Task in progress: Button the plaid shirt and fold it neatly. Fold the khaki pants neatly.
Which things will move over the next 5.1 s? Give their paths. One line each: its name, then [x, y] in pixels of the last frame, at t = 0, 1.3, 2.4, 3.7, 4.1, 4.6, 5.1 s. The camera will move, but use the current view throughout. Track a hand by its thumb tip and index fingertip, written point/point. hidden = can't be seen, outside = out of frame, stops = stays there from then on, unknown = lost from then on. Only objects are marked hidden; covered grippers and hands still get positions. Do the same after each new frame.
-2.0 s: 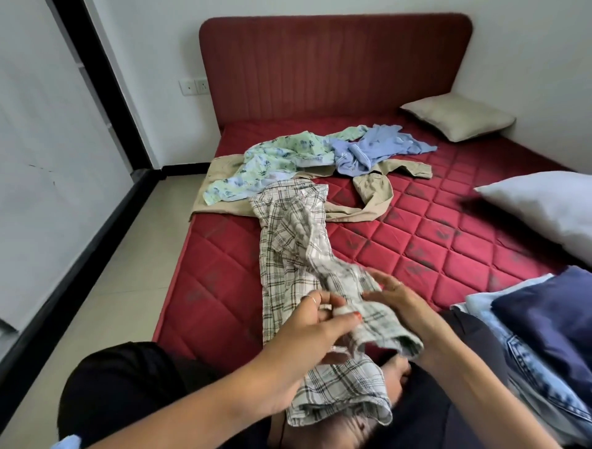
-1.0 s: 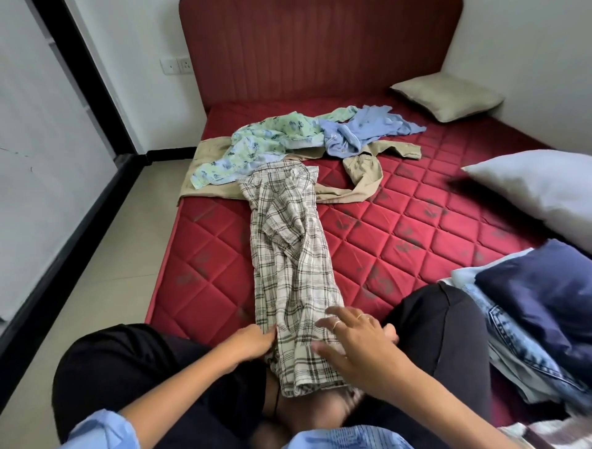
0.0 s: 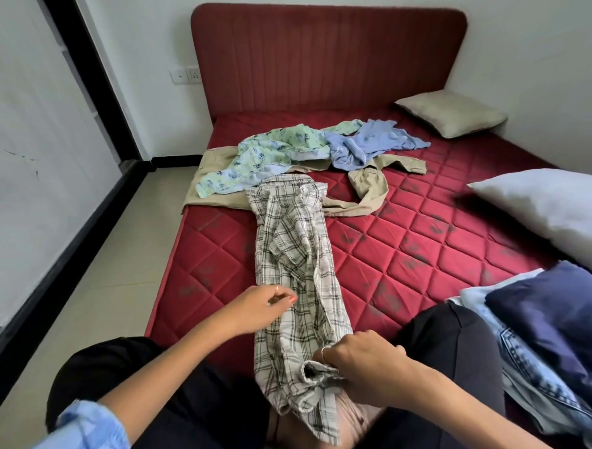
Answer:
plaid shirt: [298, 292] [286, 242] [286, 280] [284, 255] [348, 256] [586, 285] outside
left hand: [293, 297]/[301, 296] [270, 285]/[272, 294] [290, 286]/[284, 300] [247, 251]/[254, 256] [306, 229]/[306, 230] [514, 245]/[500, 225] [576, 283]/[561, 270]
right hand: [329, 370]/[320, 356] [286, 253]/[292, 238] [307, 282]/[307, 277] [284, 272]/[292, 266] [364, 241]/[359, 244] outside outside

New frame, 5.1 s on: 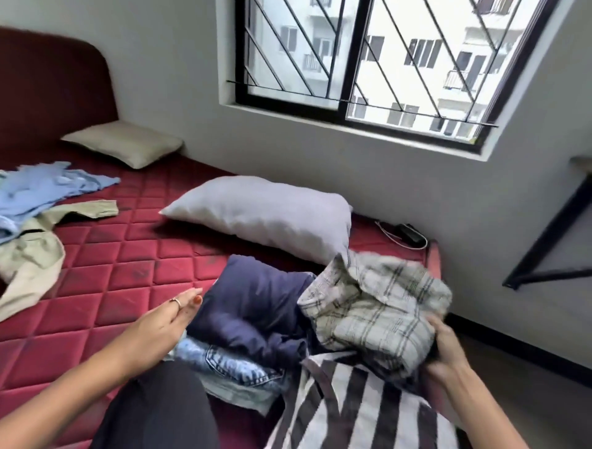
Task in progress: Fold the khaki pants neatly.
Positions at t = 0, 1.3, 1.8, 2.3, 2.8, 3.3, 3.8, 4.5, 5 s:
khaki pants: [32, 259] [32, 259] outside hidden hidden hidden hidden outside outside
left hand: [200, 300]/[205, 284] outside outside unknown
right hand: [415, 313]/[397, 310] outside outside unknown

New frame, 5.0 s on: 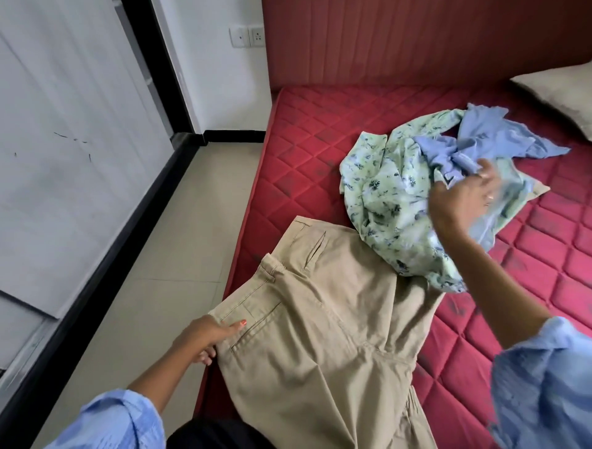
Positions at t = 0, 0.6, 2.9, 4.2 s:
khaki pants: [328, 338] [312, 343] hidden hidden
green floral shirt: [407, 204] [420, 199] stops
right hand: [449, 189]/[479, 169] [312, 250]/[335, 216] unknown

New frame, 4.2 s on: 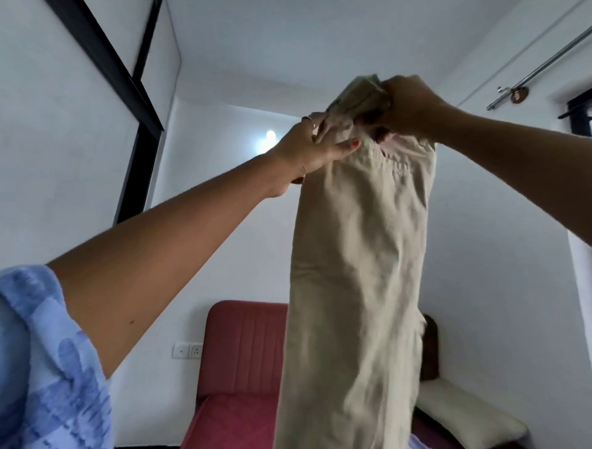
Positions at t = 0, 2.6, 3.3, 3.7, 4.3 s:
khaki pants: [359, 287] hidden [323, 299] [326, 256] outside

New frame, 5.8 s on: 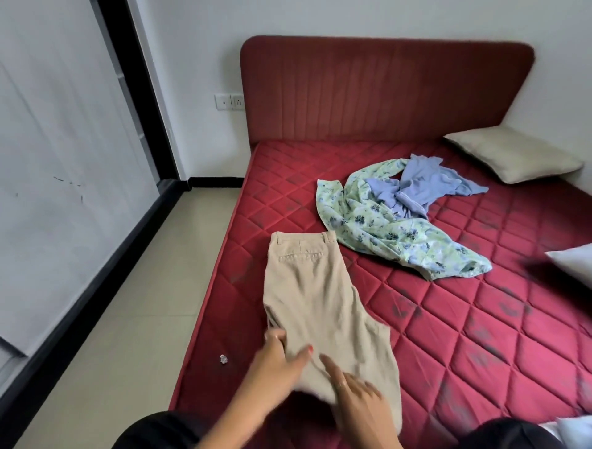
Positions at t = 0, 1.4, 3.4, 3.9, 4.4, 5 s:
khaki pants: [324, 319] [376, 343] [303, 327] [300, 324] [307, 331] [310, 335]
left hand: [313, 346]/[290, 333] [361, 347]/[339, 332] unknown
right hand: [337, 421]/[322, 367] [499, 302]/[491, 307] [304, 323]/[310, 309] [286, 344]/[288, 318] [304, 367]/[299, 336] [303, 369]/[305, 332]

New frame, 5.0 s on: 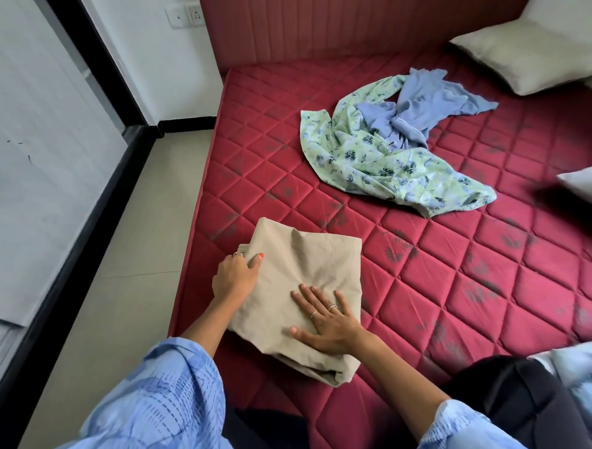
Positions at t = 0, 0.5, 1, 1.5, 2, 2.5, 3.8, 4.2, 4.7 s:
khaki pants: [298, 292] [297, 304] [296, 305] [306, 303] [414, 337] outside outside outside outside
left hand: [259, 253]/[243, 263] [244, 258]/[237, 272] [246, 260]/[222, 280] [265, 260]/[257, 282] [382, 251]/[366, 269] outside outside outside outside
right hand: [291, 329]/[292, 289] [315, 263]/[320, 240] [349, 289]/[365, 277] [348, 285]/[351, 292] [534, 325]/[500, 328] outside outside outside outside

